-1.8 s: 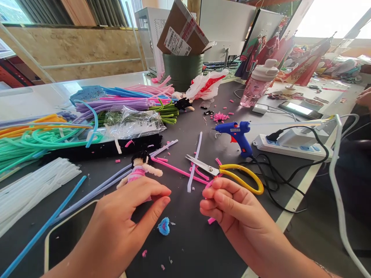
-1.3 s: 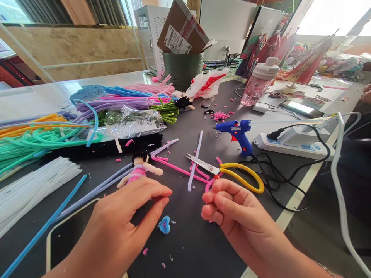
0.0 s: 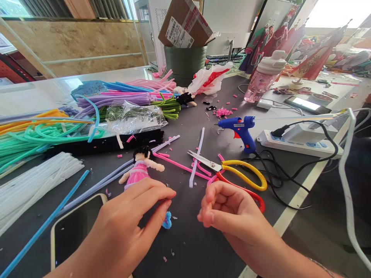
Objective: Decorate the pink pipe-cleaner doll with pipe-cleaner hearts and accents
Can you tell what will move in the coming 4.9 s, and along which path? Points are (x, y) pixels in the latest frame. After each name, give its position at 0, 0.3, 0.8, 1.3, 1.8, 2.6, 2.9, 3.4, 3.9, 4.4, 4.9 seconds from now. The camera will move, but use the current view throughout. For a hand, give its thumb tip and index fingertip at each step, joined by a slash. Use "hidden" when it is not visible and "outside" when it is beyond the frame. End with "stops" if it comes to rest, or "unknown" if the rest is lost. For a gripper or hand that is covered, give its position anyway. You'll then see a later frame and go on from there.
left hand: (162, 198)/(176, 201) (158, 197)/(173, 199) (161, 199)/(175, 200) (175, 209)/(184, 211) (178, 214)/(187, 225) (181, 220)/(184, 235) (177, 211)/(183, 238) (175, 210)/(180, 238) (174, 210)/(177, 239) (174, 210)/(177, 237) (175, 207)/(182, 227)
right hand: (200, 226)/(208, 207) (199, 222)/(207, 205) (199, 218)/(205, 203) (201, 238)/(203, 208) (192, 270)/(197, 225) (194, 239)/(195, 216) (194, 238)/(197, 219) (198, 233)/(202, 216) (198, 227)/(201, 215) (198, 225)/(209, 218) (209, 215)/(224, 214)

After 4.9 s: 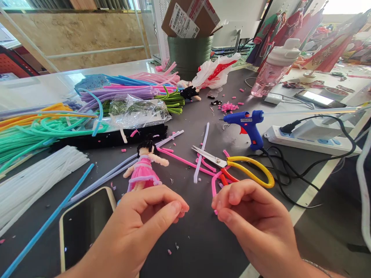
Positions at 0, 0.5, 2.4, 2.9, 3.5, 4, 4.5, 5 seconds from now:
left hand: (181, 202)/(188, 222) (177, 202)/(178, 205) unknown
right hand: (216, 211)/(232, 210) (211, 208)/(224, 208) (247, 185)/(237, 190) (258, 167)/(244, 165) (245, 189)/(245, 182) unknown

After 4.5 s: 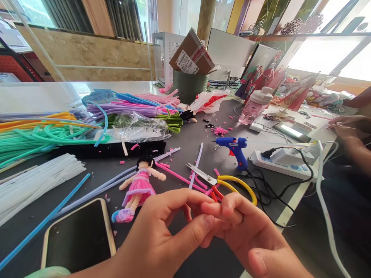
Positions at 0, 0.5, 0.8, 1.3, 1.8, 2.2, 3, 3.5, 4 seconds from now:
left hand: (215, 214)/(218, 218) (220, 222)/(225, 222) (218, 221)/(223, 217) (222, 229)/(225, 227) (222, 240)/(232, 236) (218, 232)/(225, 222) (210, 228)/(212, 229) (192, 223)/(202, 217) (190, 228)/(200, 225)
right hand: (258, 274)/(226, 221) outside/(232, 233) outside/(234, 235) outside/(244, 247) (247, 273)/(243, 238) (241, 253)/(236, 232) (221, 250)/(222, 232) (222, 203)/(217, 208) (215, 214)/(216, 226)

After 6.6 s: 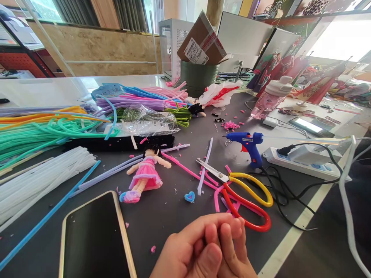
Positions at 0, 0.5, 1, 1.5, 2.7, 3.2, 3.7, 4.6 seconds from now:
right hand: (177, 271)/(167, 257) (188, 266)/(175, 262) outside/(163, 261) outside/(196, 243) unknown

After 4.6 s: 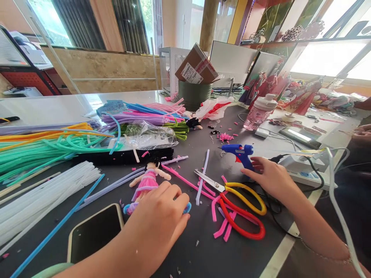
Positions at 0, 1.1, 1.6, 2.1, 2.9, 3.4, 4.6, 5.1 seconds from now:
small blue and pink pipe-cleaner heart: (187, 208) (180, 193) (163, 164) (171, 184) (172, 184) (187, 174) (171, 181) (165, 184)
pipe-cleaner doll in a pink dress: (147, 182) (147, 182) (147, 182) (147, 182) (147, 182) (150, 184) (167, 193) (163, 197)
left hand: (182, 212)/(184, 216) (175, 196)/(180, 196) (165, 168)/(167, 165) (174, 193)/(178, 173) (175, 192)/(178, 171) (157, 191)/(145, 203) (174, 204)/(166, 182) (171, 191)/(171, 184)
right hand: (241, 168)/(247, 162) (233, 159)/(234, 161) (246, 167)/(254, 168) (197, 197)/(200, 187) (178, 185)/(173, 187) (191, 176)/(190, 180) (182, 181)/(176, 184) (179, 185)/(171, 193)

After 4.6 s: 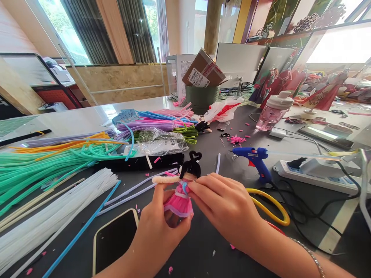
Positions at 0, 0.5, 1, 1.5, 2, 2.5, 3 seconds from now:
small blue and pink pipe-cleaner heart: (185, 188) (180, 191) (176, 195) (172, 191) (175, 190) stops
pipe-cleaner doll in a pink dress: (181, 199) (177, 204) (173, 211) (171, 206) (176, 204) (178, 202) (179, 202)
left hand: (188, 211)/(179, 188) (186, 198)/(185, 191) (179, 194)/(183, 192) (175, 189)/(177, 189) (175, 190)/(175, 189) (178, 189)/(177, 185) (181, 188)/(176, 186)
right hand: (196, 189)/(190, 191) (193, 192)/(185, 200) (193, 190)/(187, 189) (217, 182)/(212, 189) (214, 192)/(211, 181) (215, 191)/(217, 184) (213, 204)/(223, 195)

